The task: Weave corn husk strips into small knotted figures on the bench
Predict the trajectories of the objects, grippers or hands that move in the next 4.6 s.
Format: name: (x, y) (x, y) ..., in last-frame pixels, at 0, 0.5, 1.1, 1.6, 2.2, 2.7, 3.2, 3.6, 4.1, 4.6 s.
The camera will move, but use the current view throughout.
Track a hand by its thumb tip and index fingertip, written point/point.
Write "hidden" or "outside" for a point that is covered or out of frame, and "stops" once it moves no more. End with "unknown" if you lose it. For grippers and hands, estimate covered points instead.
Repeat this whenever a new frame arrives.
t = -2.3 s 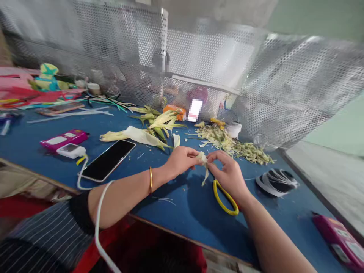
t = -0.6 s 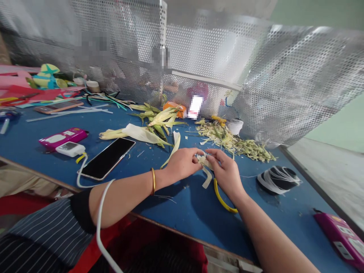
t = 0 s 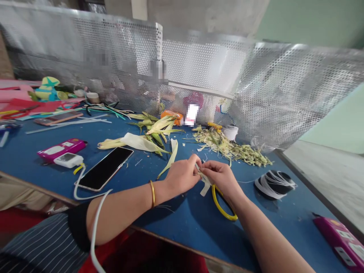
knotted corn husk strip figure: (201, 173) (203, 172) (209, 187) (208, 185) (210, 184) (202, 169) (199, 162) (197, 160) stops
left hand: (197, 175)/(200, 167) (204, 178)/(203, 171) (209, 196)/(206, 198) (206, 193)/(202, 197) (214, 191)/(210, 194) (207, 176)/(204, 179) (204, 169)/(203, 167) (204, 166)/(200, 166) stops
right hand: (200, 168)/(201, 172) (200, 165)/(202, 167) (205, 161)/(207, 167) (210, 156)/(211, 162) (222, 152)/(224, 157) (204, 163)/(202, 164) (211, 165)/(205, 163) (199, 176)/(195, 180) (196, 188)/(186, 190) (202, 164)/(206, 175)

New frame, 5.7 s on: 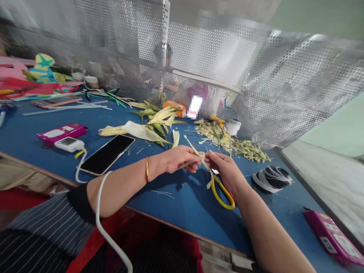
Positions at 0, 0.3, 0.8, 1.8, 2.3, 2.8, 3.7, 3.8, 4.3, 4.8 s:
knotted corn husk strip figure: (202, 155) (204, 159) (204, 162) (209, 174) (209, 177) (200, 150) (201, 150) (201, 151) (202, 154) (201, 156)
left hand: (207, 161)/(202, 161) (209, 161)/(200, 167) (214, 168)/(202, 173) (216, 171)/(210, 181) (216, 178)/(207, 186) (203, 153)/(203, 154) (204, 154)/(204, 152) (203, 155)/(204, 154) (204, 156)/(203, 158) (205, 150)/(201, 160)
right hand: (208, 151)/(204, 157) (205, 156)/(208, 162) (210, 150)/(211, 156) (203, 155)/(208, 161) (204, 154)/(208, 161) (198, 166)/(190, 164) (208, 155)/(210, 149) (205, 156)/(206, 156) (207, 157)/(209, 166) (212, 152)/(208, 148)

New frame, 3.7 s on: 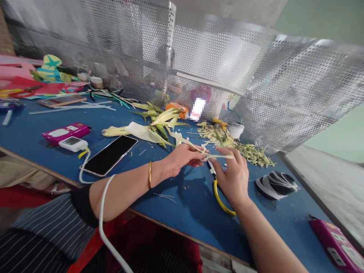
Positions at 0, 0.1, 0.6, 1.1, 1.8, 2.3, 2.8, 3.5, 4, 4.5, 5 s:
knotted corn husk strip figure: (205, 153) (205, 154) (206, 157) (205, 159) (208, 161) (209, 172) (205, 155) stops
left hand: (207, 158)/(207, 155) (207, 158)/(208, 157) (208, 159)/(206, 161) (209, 153)/(205, 163) (206, 157)/(204, 163) (211, 176)/(211, 178) (206, 160)/(205, 158) (208, 159)/(207, 154) (206, 159)/(207, 153) (208, 156)/(206, 159) (205, 155)/(201, 163)
right hand: (212, 158)/(214, 152) (209, 159)/(209, 160) (211, 161)/(213, 170) (216, 155)/(212, 151) (215, 160)/(215, 166) (206, 161)/(206, 163) (202, 169)/(197, 170) (201, 174)/(194, 178) (200, 174)/(194, 180) (205, 161)/(206, 170) (207, 162)/(208, 173)

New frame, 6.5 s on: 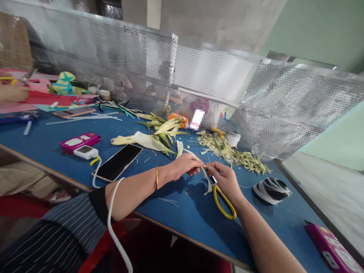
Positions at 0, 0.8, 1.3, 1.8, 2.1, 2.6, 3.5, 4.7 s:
knotted corn husk strip figure: (204, 168) (208, 179) (206, 177) (206, 178) (206, 179) (206, 179) (205, 178) (206, 172)
left hand: (206, 165)/(200, 171) (210, 183)/(204, 187) (208, 181)/(203, 185) (208, 182)/(203, 186) (208, 184)/(202, 187) (211, 185)/(202, 187) (208, 186)/(203, 191) (212, 163)/(205, 175)
right hand: (208, 166)/(206, 170) (206, 168)/(209, 173) (205, 168)/(207, 174) (205, 169)/(208, 176) (204, 169)/(207, 176) (203, 168)/(207, 175) (203, 169)/(206, 178) (210, 163)/(204, 169)

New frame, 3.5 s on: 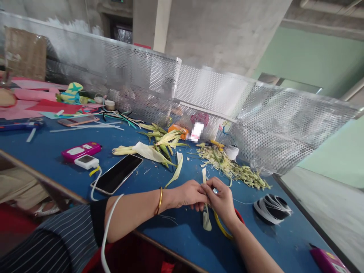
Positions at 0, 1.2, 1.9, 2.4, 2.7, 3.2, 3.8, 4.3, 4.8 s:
knotted corn husk strip figure: (205, 193) (207, 187) (206, 179) (204, 176) (204, 176) (205, 175) (206, 188) (203, 183) (204, 178)
left hand: (209, 202)/(204, 207) (212, 178)/(205, 189) (209, 179)/(207, 185) (208, 182)/(208, 181) (209, 184)/(207, 180) (206, 175)/(205, 176) (208, 199)/(203, 203) (204, 181)/(201, 189) (207, 178)/(208, 183)
right hand: (204, 183)/(207, 193) (211, 177)/(205, 183) (217, 178)/(215, 173) (202, 191)/(198, 195) (203, 194)/(197, 201) (205, 182)/(206, 184) (204, 184)/(202, 184) (208, 188)/(205, 189) (210, 186)/(203, 184)

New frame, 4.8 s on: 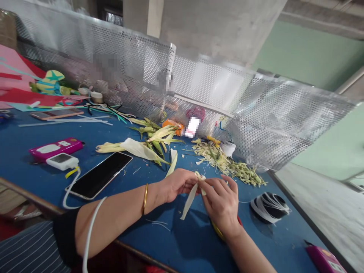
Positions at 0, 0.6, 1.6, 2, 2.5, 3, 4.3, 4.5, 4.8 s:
knotted corn husk strip figure: (199, 178) (195, 172) (202, 180) (199, 175) (200, 179) (202, 182) (199, 175) stops
left hand: (203, 178)/(204, 184) (201, 176)/(201, 173) (207, 183)/(205, 184) (199, 175)/(200, 175) (201, 185)/(202, 186) (207, 192)/(202, 193) (199, 174)/(193, 170) (198, 175)/(193, 170) (200, 177)/(196, 174)
right hand: (206, 187)/(199, 185) (201, 187)/(196, 187) (204, 177)/(204, 184) (205, 179)/(206, 182) (206, 182)/(203, 185) (204, 180)/(211, 191) (215, 177)/(211, 180) (216, 176)/(209, 181) (216, 178)/(212, 176)

